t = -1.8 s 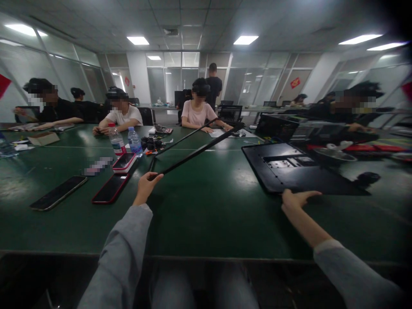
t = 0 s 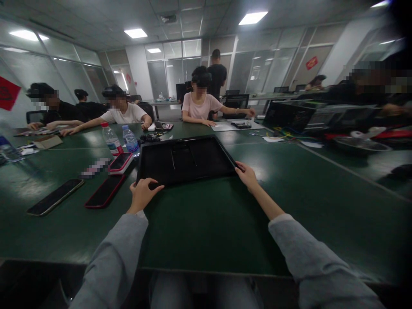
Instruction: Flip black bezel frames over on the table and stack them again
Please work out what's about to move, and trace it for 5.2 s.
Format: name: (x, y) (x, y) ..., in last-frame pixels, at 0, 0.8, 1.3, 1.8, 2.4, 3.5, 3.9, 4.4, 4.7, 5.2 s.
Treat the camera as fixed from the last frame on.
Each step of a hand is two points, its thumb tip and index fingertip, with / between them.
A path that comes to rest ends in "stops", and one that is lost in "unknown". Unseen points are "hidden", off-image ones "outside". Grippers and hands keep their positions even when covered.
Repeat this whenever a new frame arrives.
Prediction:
left hand: (162, 185)/(157, 183) (142, 177)/(137, 174) (140, 177)/(136, 174) (141, 177)/(137, 175) (146, 176)/(142, 176) (194, 176)/(190, 168) stops
right hand: (234, 168)/(234, 162) (232, 168)/(233, 164) (233, 170)/(233, 163) (231, 168)/(231, 164) (242, 171)/(244, 169) (200, 173)/(199, 166) stops

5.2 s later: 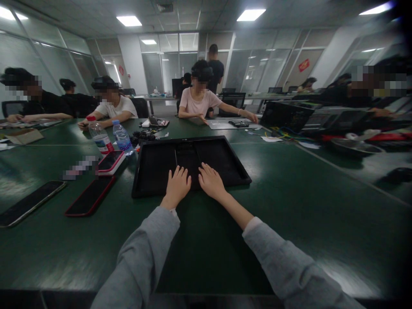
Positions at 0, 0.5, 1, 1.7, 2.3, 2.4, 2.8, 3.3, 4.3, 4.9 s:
left hand: (190, 177)/(188, 170) (189, 178)/(188, 170) (189, 178)/(187, 170) (189, 178)/(187, 170) (190, 178)/(188, 170) (190, 178)/(188, 170) (190, 178)/(188, 170) (189, 178)/(188, 170) (189, 178)/(188, 170) (165, 175)/(163, 167)

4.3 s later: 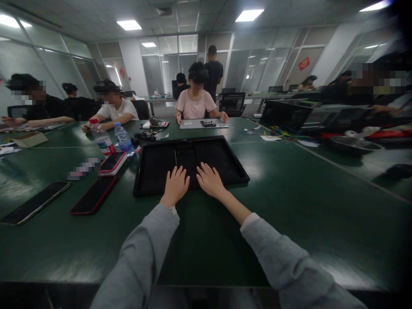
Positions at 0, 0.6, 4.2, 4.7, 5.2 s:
black rectangular bezel frame: (189, 162) (189, 162) (278, 132) (207, 149) (190, 150)
left hand: (189, 177)/(187, 170) (165, 174)/(163, 166) (136, 173)/(134, 168) (135, 164)/(131, 163) (140, 166)/(143, 173)
right hand: (198, 175)/(197, 167) (204, 173)/(200, 166) (284, 166)/(308, 150) (269, 161)/(278, 149) (238, 166)/(239, 167)

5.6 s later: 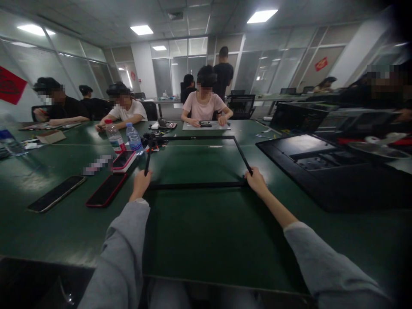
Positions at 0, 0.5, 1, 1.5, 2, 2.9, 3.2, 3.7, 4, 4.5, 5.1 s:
black rectangular bezel frame: (195, 161) (198, 149) stops
left hand: (151, 171)/(151, 174) (140, 162)/(142, 167) (143, 163)/(146, 169) stops

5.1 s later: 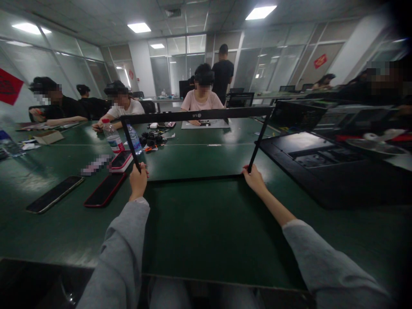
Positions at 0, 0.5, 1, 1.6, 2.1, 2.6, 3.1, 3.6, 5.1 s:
black rectangular bezel frame: (196, 149) (196, 149) (196, 148) (192, 155) (193, 164) stops
black monitor back panel: (321, 160) (321, 160) (321, 160) (321, 160) (321, 160) (321, 160) (321, 160) (321, 160) (329, 164)
left hand: (143, 163)/(145, 166) (143, 163)/(145, 166) (142, 163)/(145, 166) (144, 168)/(144, 170) (148, 174)/(146, 175) (149, 175)/(146, 175) (149, 175)/(146, 174) (148, 175)/(147, 174) (163, 188)/(160, 185)
right hand: (243, 170)/(245, 168) (243, 169)/(244, 168) (244, 169)/(245, 168) (244, 169)/(242, 167) (244, 172)/(241, 170) (244, 174)/(241, 169) (244, 174)/(241, 169) (244, 174)/(241, 169) (340, 190)/(384, 193)

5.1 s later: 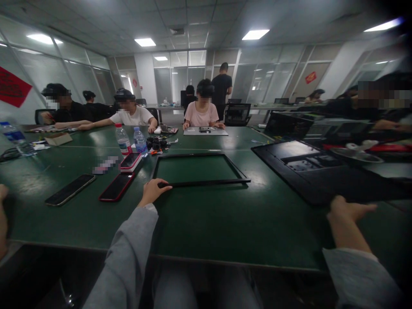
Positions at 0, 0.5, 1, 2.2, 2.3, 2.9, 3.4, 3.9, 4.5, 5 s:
black rectangular bezel frame: (196, 167) (204, 153) (194, 134) (194, 162) (192, 162) (196, 163) (198, 163) stops
black monitor back panel: (312, 167) (269, 164) (229, 161) (194, 163) (194, 163) (196, 164) stops
left hand: (170, 187)/(167, 184) (168, 178)/(165, 177) (162, 171)/(159, 170) (165, 184)/(162, 183) (162, 179)/(160, 178) (154, 175)/(150, 174) (155, 174)/(152, 172) (154, 176)/(151, 170) (154, 171)/(151, 173) (154, 172)/(150, 173)

